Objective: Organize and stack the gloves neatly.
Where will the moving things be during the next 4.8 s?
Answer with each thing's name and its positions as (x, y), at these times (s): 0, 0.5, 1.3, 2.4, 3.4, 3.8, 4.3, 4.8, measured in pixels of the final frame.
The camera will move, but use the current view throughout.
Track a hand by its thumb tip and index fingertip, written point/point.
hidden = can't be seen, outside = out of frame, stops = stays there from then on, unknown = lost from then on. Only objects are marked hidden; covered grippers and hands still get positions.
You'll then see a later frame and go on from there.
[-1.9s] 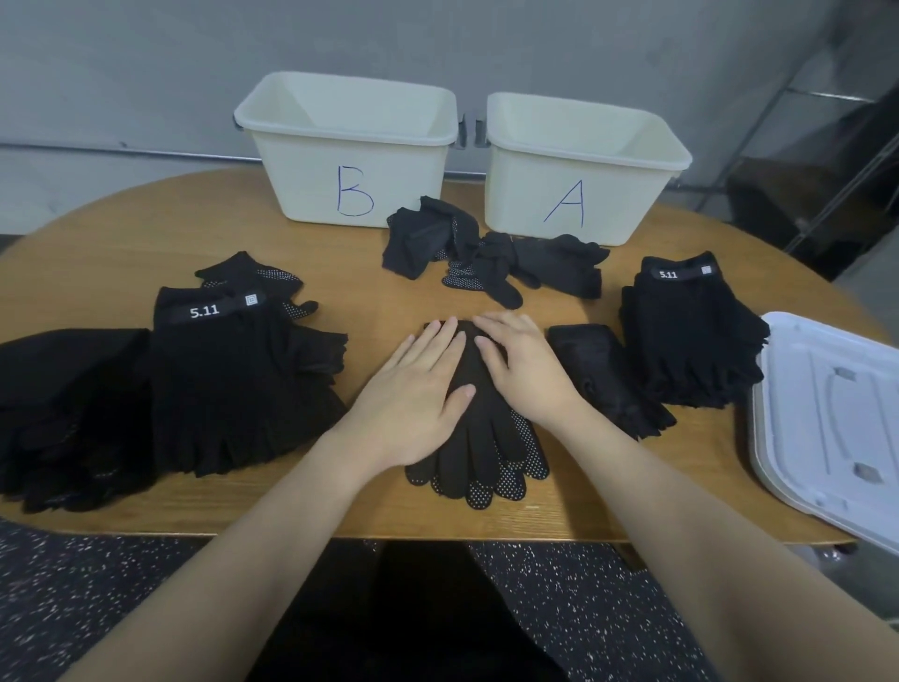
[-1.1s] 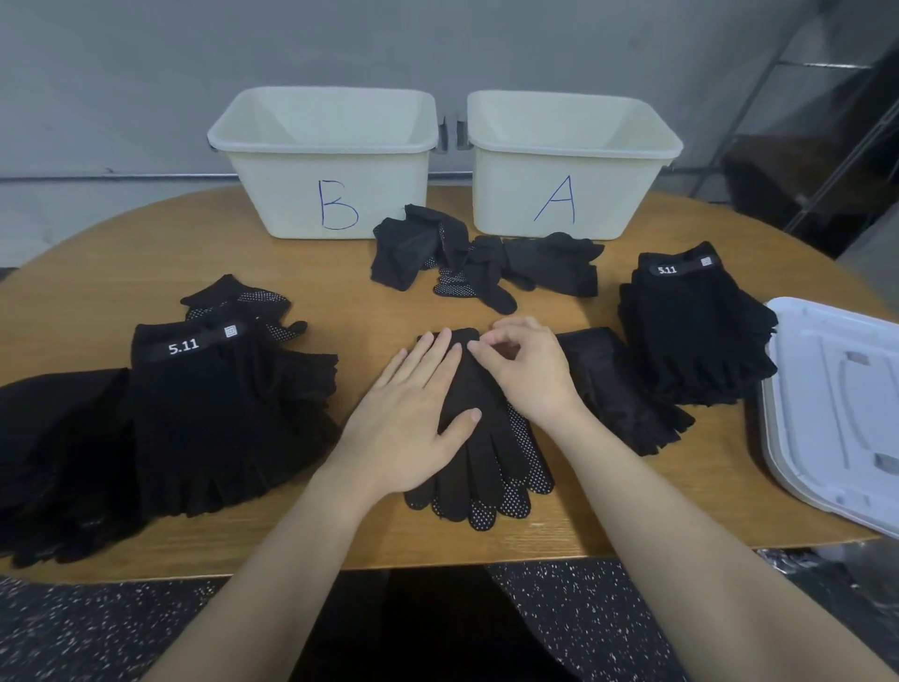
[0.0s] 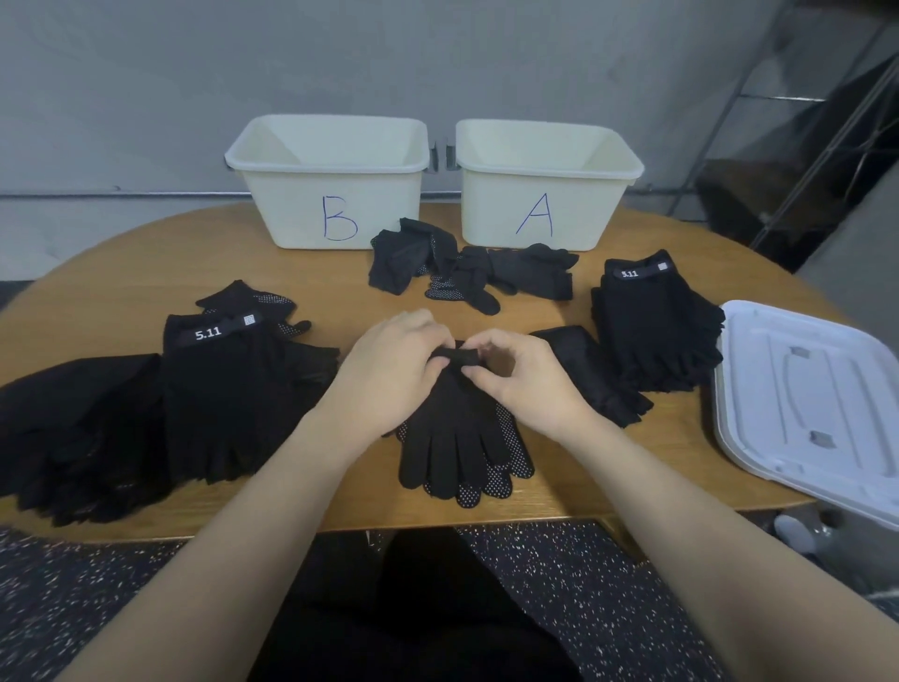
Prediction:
black knit glove with dotted palm: (455, 415) (454, 429) (446, 442) (443, 441) (454, 405) (351, 419) (71, 425) outside
left hand: (445, 352)/(449, 346) (431, 443)/(439, 422) (420, 447)/(431, 406) (437, 422)/(437, 399) (434, 387)/(446, 370) (314, 415)/(339, 397) outside/(30, 429) outside
right hand: (467, 368)/(460, 357) (481, 432)/(467, 421) (451, 464)/(451, 427) (450, 471)/(470, 408) (477, 388)/(470, 372) (372, 422)/(361, 387) (90, 414)/(73, 382) outside

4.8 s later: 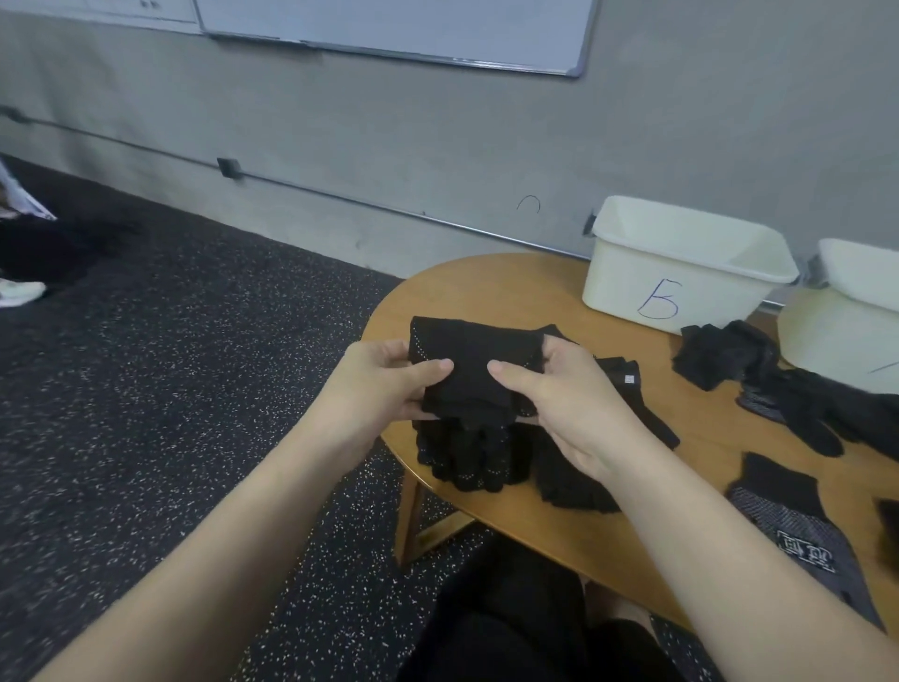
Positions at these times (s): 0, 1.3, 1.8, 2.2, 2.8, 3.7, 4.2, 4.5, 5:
black knit glove with dotted palm: (472, 366) (464, 387) (472, 408) (484, 402) stops
dotted grip glove with white logo: (559, 346) (559, 346) (559, 346) (559, 346) (559, 346) (593, 260) (880, 348) outside outside
left hand: (445, 368)/(450, 357) (443, 370)/(452, 339) (462, 413)/(467, 366) (474, 374)/(474, 337) (541, 316)/(529, 309) (586, 239)/(581, 226) (872, 290)/(871, 255) outside outside/(859, 523)
right hand: (489, 359)/(491, 345) (483, 383)/(479, 346) (478, 417)/(480, 371) (511, 411)/(516, 351) (617, 337)/(615, 336) (604, 278)/(601, 255) (897, 291)/(876, 306) outside outside

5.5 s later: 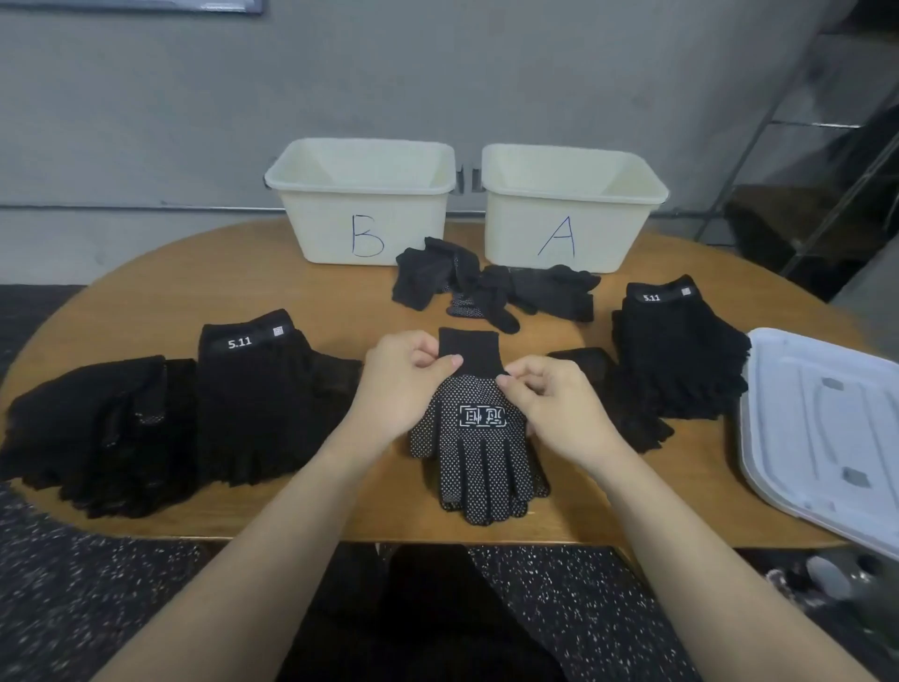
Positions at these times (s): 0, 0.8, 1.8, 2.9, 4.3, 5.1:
dotted grip glove with white logo: (478, 416) (481, 398) (422, 397) stops
black knit glove with dotted palm: (489, 297) (489, 297) (489, 297) (491, 295) (453, 419) (455, 450)
left hand: (457, 357)/(443, 370) (462, 398)/(469, 365) (484, 488)/(440, 380) (459, 429)/(429, 366) (419, 430)/(426, 427) (422, 438)/(436, 421)
right hand: (502, 377)/(498, 392) (499, 392)/(497, 367) (468, 402)/(472, 356) (508, 315)/(508, 313) (464, 419)/(470, 391) (467, 441)/(469, 431)

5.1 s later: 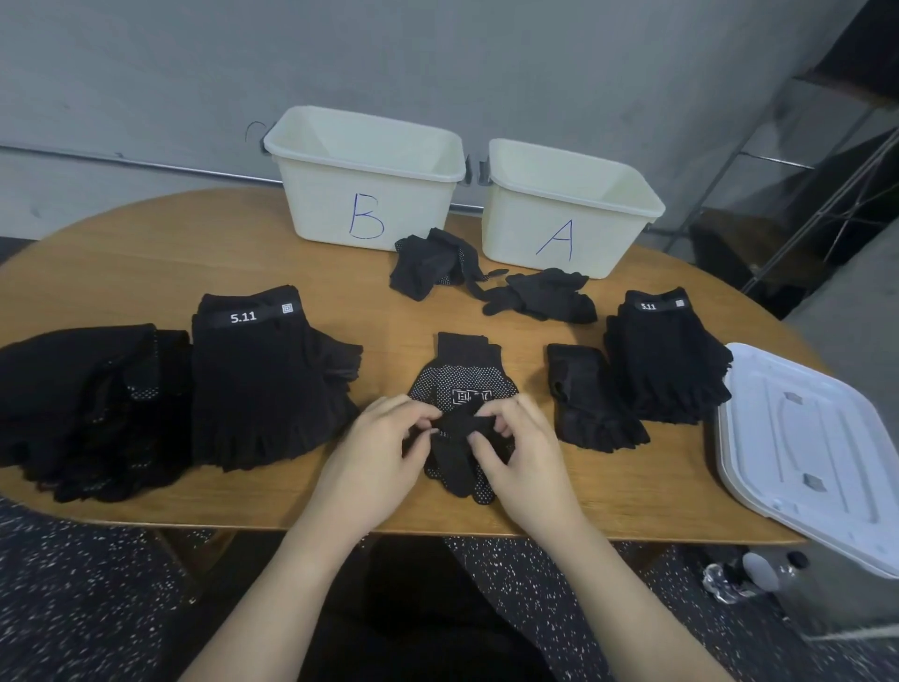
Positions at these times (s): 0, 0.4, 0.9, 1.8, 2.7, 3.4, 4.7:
black knit glove with dotted palm: (458, 443) (457, 448) (470, 440) (507, 483) (470, 387) (456, 383) (477, 398)
left hand: (427, 429)/(441, 412) (452, 430)/(444, 417) (444, 423)/(442, 420) (461, 419)/(461, 417) (413, 413)/(417, 418) (414, 400)/(408, 421) (462, 416)/(475, 385)
right hand: (473, 435)/(476, 425) (481, 441)/(483, 439) (480, 421)/(473, 395) (533, 399)/(563, 444) (503, 329)/(501, 353) (484, 350)/(485, 355) (480, 348)/(489, 353)

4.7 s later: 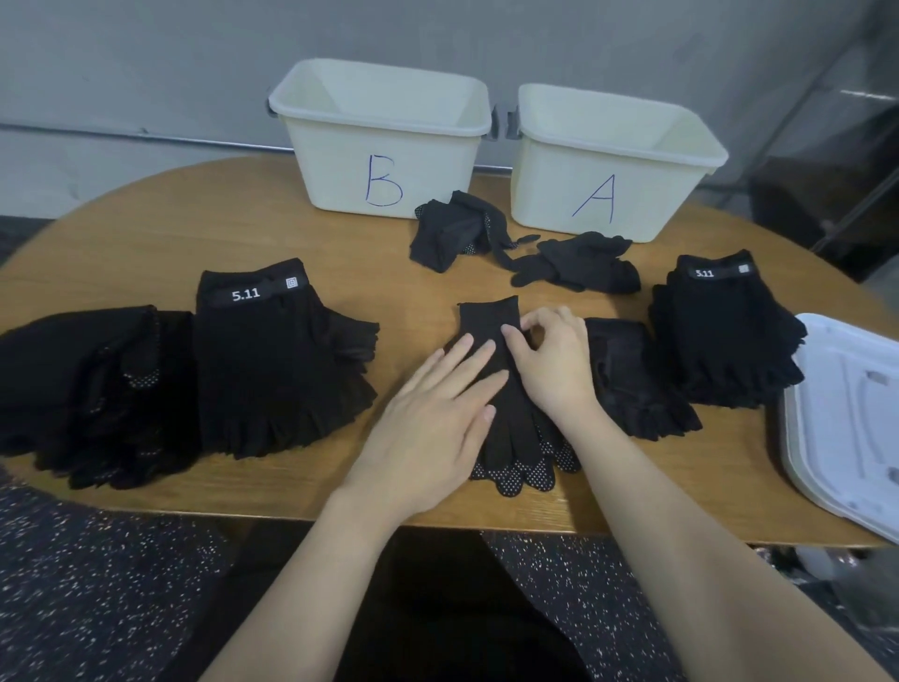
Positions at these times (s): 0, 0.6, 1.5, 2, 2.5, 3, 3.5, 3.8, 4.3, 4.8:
left hand: (487, 401)/(501, 365) (472, 404)/(483, 377) (528, 460)/(544, 431) (559, 462)/(548, 434) (543, 448)/(547, 440) (555, 434)/(543, 434) (541, 431)/(488, 351) (541, 426)/(472, 349) (537, 420)/(469, 346) (538, 418)/(470, 346)
right hand: (508, 324)/(518, 329) (500, 348)/(482, 323) (497, 350)/(479, 324) (503, 353)/(481, 328) (502, 350)/(482, 327) (502, 351)/(483, 326) (501, 345)/(488, 310) (491, 320)/(489, 293) (499, 342)/(489, 337) (498, 323)/(481, 317)

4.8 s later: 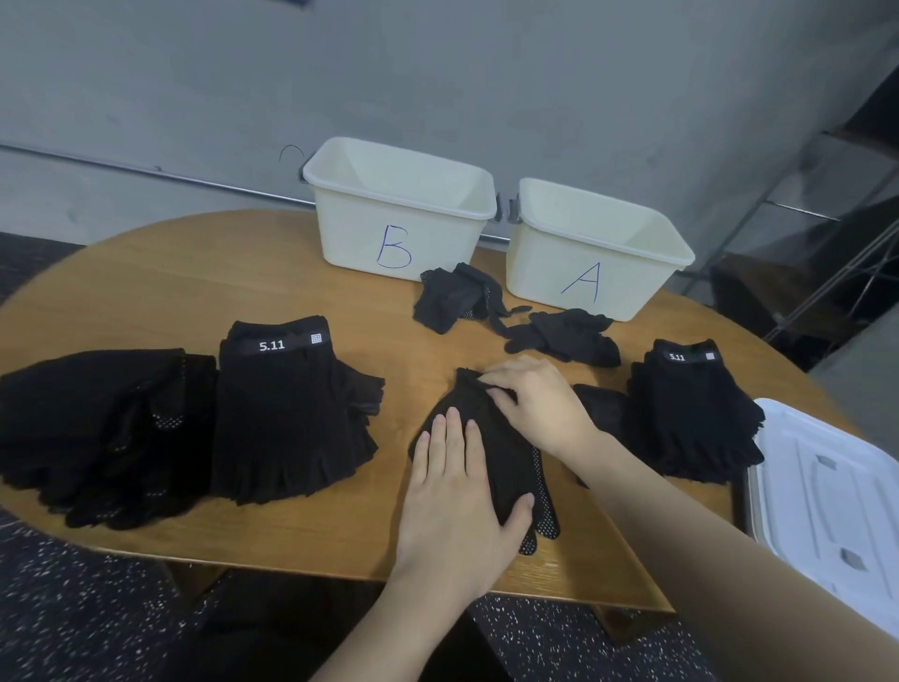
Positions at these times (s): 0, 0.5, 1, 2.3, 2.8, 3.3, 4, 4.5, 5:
black knit glove with dotted palm: (490, 443) (488, 440) (492, 446) (494, 462) (500, 466) (488, 463) (482, 463) (492, 478) (492, 478)
left hand: (530, 481)/(469, 407) (529, 482)/(468, 408) (529, 482)/(470, 406) (466, 436)/(460, 405) (475, 439)/(480, 422) (503, 514)/(509, 491) (505, 516)/(492, 509) (469, 489)/(462, 425) (482, 467)/(464, 412)
right hand: (493, 386)/(478, 379) (491, 390)/(478, 365) (488, 394)/(486, 387) (505, 424)/(493, 413) (498, 441)/(496, 438) (510, 446)/(496, 446) (521, 460)/(504, 434) (496, 493)/(498, 437) (507, 493)/(543, 432)

